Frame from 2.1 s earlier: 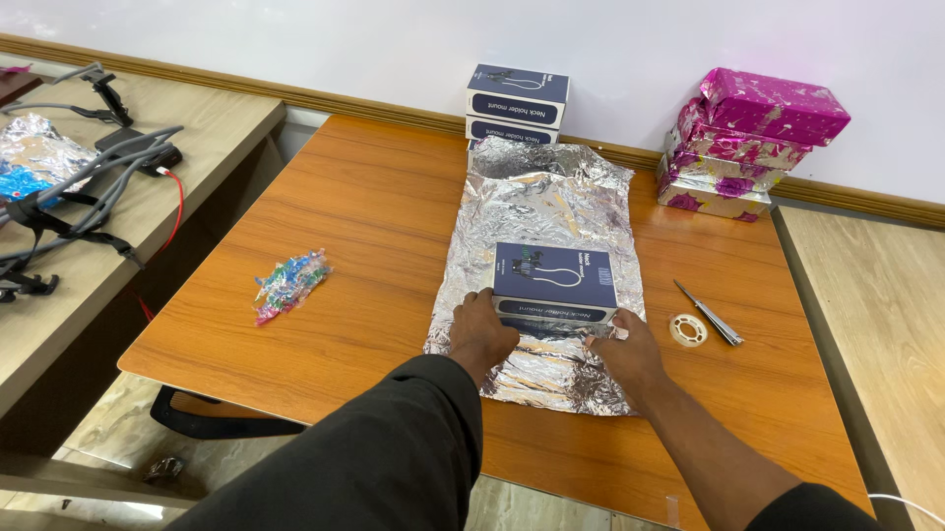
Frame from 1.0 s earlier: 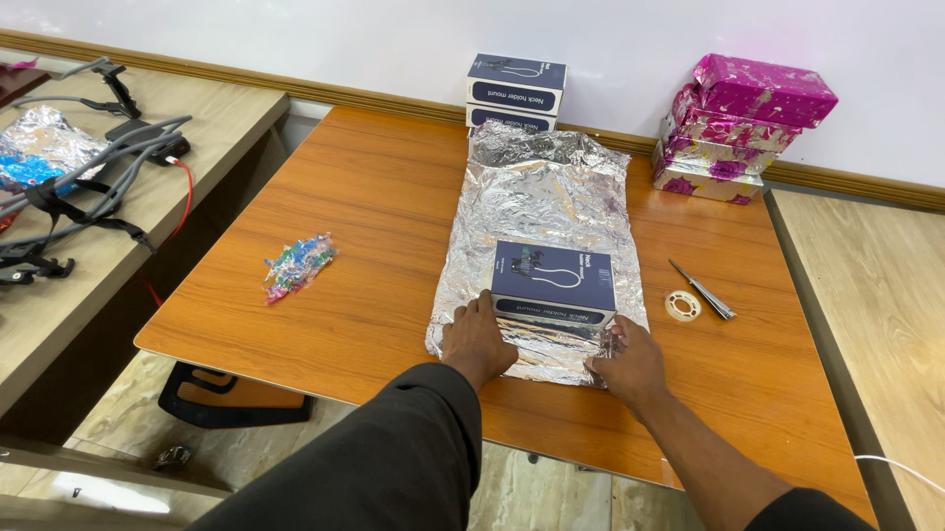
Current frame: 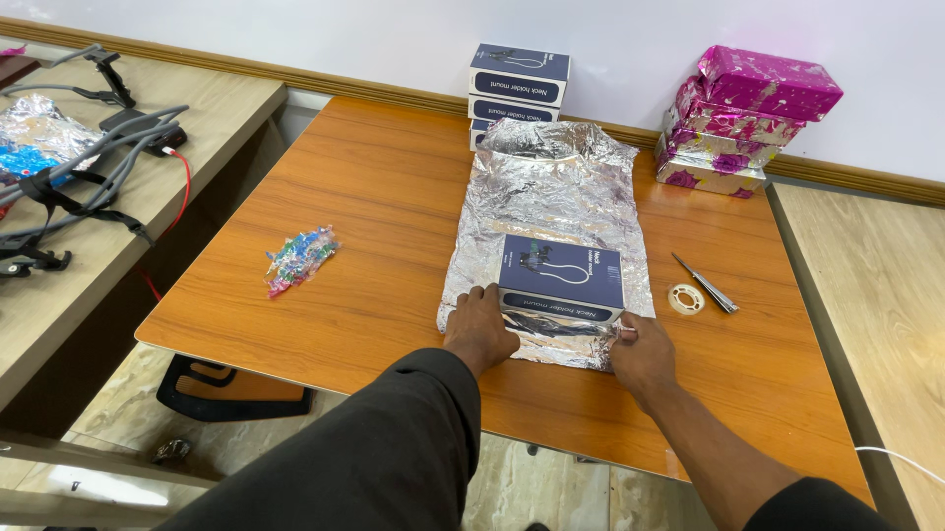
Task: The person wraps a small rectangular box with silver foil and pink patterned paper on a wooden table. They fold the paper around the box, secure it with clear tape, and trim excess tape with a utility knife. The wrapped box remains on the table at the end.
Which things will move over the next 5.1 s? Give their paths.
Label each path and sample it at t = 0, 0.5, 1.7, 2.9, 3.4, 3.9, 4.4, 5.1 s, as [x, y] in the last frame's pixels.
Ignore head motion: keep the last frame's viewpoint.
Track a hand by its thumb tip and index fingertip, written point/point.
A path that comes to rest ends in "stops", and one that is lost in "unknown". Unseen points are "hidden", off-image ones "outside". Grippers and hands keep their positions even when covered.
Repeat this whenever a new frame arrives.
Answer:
left hand: [505, 336]/[493, 301] [505, 349]/[487, 306] [516, 362]/[518, 357] [505, 321]/[515, 300] [508, 295]/[503, 278] [508, 297]/[506, 269] [510, 282]/[511, 277] [512, 277]/[508, 267]
right hand: [613, 341]/[621, 318] [619, 344]/[627, 322] [580, 369]/[578, 364] [600, 318]/[594, 317] [609, 304]/[612, 298] [610, 302]/[615, 298] [613, 299]/[619, 297] [613, 290]/[620, 287]

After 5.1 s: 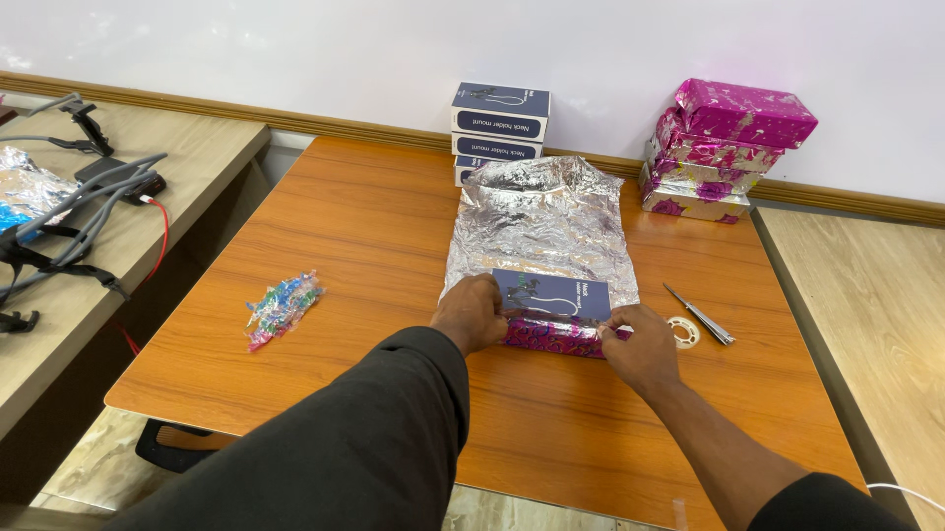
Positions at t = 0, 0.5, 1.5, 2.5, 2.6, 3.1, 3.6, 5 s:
left hand: [501, 319]/[495, 309] [501, 326]/[496, 317] [500, 317]/[485, 304] [562, 328]/[568, 312] [567, 343]/[568, 327] [559, 323]/[566, 320] [552, 321]/[555, 312] [538, 314]/[539, 282]
right hand: [603, 328]/[610, 326] [602, 319]/[608, 318] [602, 319]/[604, 318] [599, 327]/[595, 309] [601, 321]/[595, 306] [599, 321]/[582, 295] [598, 320]/[585, 305] [570, 291]/[562, 276]

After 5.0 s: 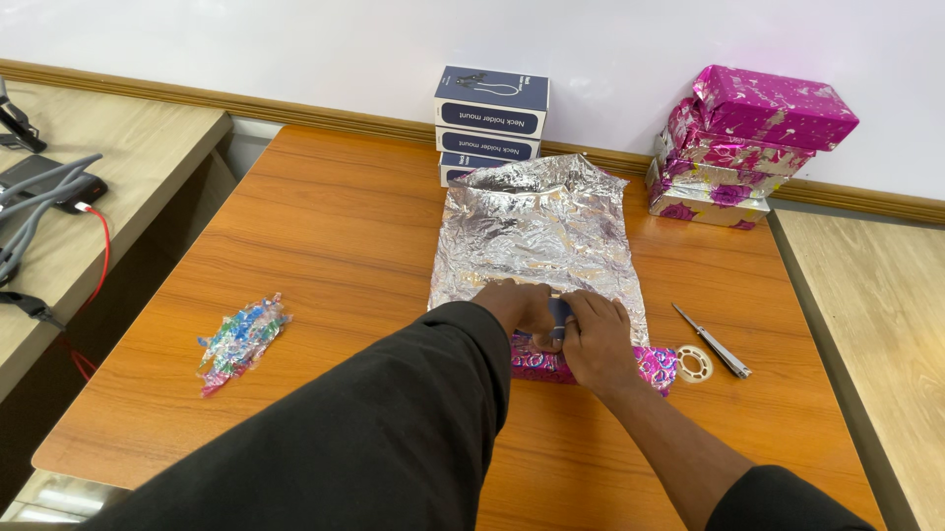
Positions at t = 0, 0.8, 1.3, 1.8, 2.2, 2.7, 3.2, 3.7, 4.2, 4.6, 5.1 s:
silver and pink foil wrapping sheet: [536, 263] [531, 264] [533, 265] [532, 264] [536, 262] [538, 270] [539, 274] [540, 275] [539, 279] stops
left hand: [536, 345]/[537, 302] [542, 347]/[540, 306] [550, 350]/[544, 308] [554, 347]/[546, 314] [537, 353]/[530, 298] [450, 305]/[432, 322] [399, 302]/[394, 298] [545, 347]/[550, 337] stops
right hand: [572, 319]/[564, 300] [561, 322]/[558, 300] [563, 339]/[560, 297] [562, 337]/[562, 295] [564, 335]/[564, 296] [565, 334]/[563, 296] [567, 335]/[564, 296] [564, 334]/[560, 297] [582, 345]/[577, 312] [632, 387]/[638, 357] [689, 395]/[699, 370]

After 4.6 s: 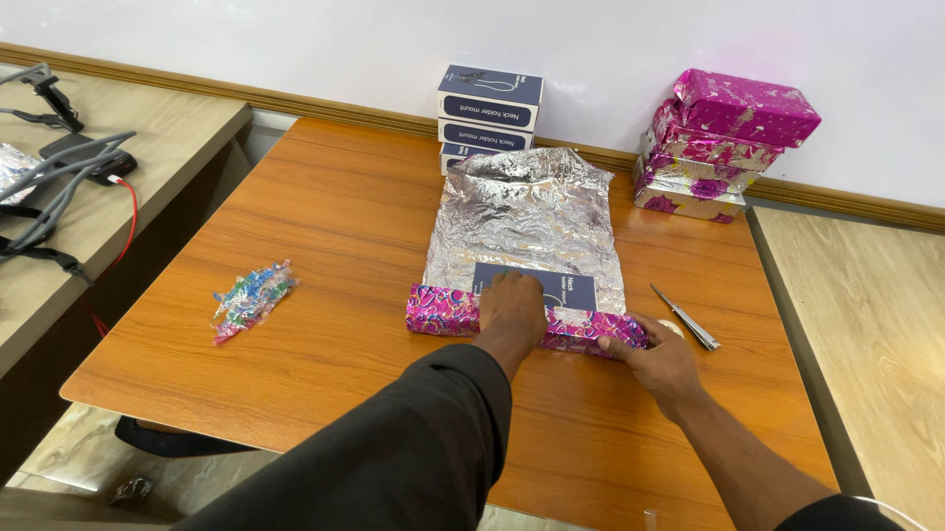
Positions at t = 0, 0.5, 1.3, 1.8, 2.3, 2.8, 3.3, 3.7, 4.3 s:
clear tape roll: [670, 329] [660, 334] [637, 267] [568, 290] [553, 291] [551, 289] [544, 291] stops
right hand: [603, 343]/[612, 320] [660, 361]/[670, 340] [639, 279]/[643, 273] [565, 302]/[567, 292] [557, 301]/[559, 287] [552, 286]/[546, 272] [547, 292]/[533, 275] [547, 293]/[533, 275] [537, 298]/[527, 275]

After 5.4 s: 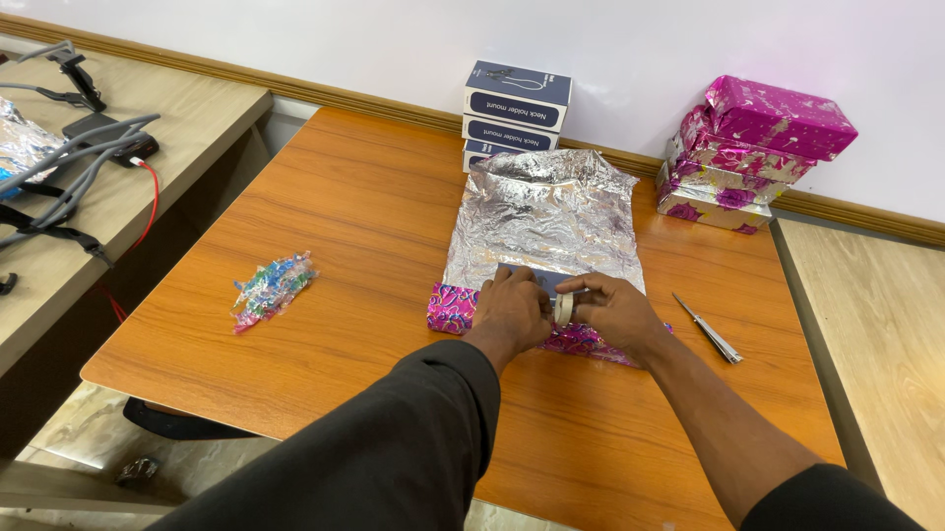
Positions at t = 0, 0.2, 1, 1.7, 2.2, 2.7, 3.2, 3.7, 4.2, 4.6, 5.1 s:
clear tape roll: [563, 307] [566, 303] [570, 300] [570, 282] stops
left hand: [547, 317]/[547, 307] [548, 318]/[549, 305] [554, 317]/[552, 308] [550, 319]/[551, 314] [552, 325]/[565, 316] [556, 326]/[566, 314] [559, 326]/[565, 312] [560, 324]/[567, 307] [557, 330]/[561, 310] [552, 326]/[552, 298] [558, 324]/[557, 304]
right hand: [564, 314]/[555, 290] [569, 309]/[562, 288] [569, 299]/[564, 290] [566, 283]/[564, 270] [566, 284]/[560, 268] [565, 284]/[559, 269] [560, 278]/[562, 263] [562, 281]/[560, 270] [583, 292]/[581, 264] [564, 308]/[588, 266] [569, 318]/[580, 292]

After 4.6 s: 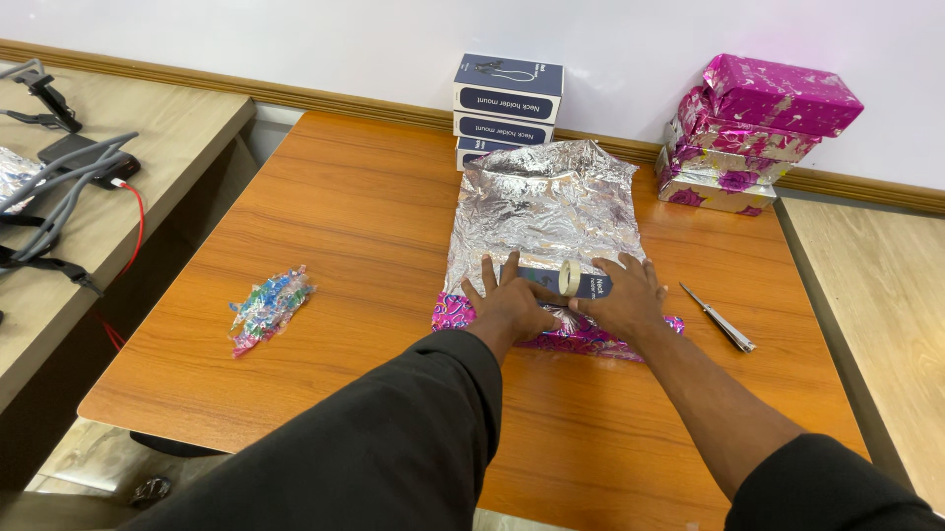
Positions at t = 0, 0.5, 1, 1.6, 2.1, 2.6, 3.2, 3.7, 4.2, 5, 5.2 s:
silver and pink foil wrapping sheet: [546, 243] [549, 246] [555, 249] [568, 257] [565, 258] [564, 257] [560, 254] stops
metal utility knife: [722, 322] [722, 322] [722, 322] [693, 319] [650, 284] [606, 359] [569, 391] [583, 356] [620, 337] [581, 303] [576, 302]
left hand: [561, 329]/[560, 299] [568, 328]/[566, 306] [563, 329]/[566, 312] [561, 317]/[560, 306] [553, 317]/[556, 303] [558, 320]/[559, 311] [551, 316]/[554, 303] [552, 316]/[553, 302] [547, 312]/[544, 287] [557, 302]/[559, 257] [559, 306]/[552, 265]
right hand: [572, 309]/[595, 264] [579, 319]/[588, 292] [672, 321]/[681, 326] [690, 336]/[683, 321] [648, 287]/[632, 272] [607, 312]/[591, 310] [569, 430]/[568, 392] [581, 365]/[584, 361] [600, 317]/[573, 302] [590, 305]/[578, 297] [586, 304]/[573, 299]

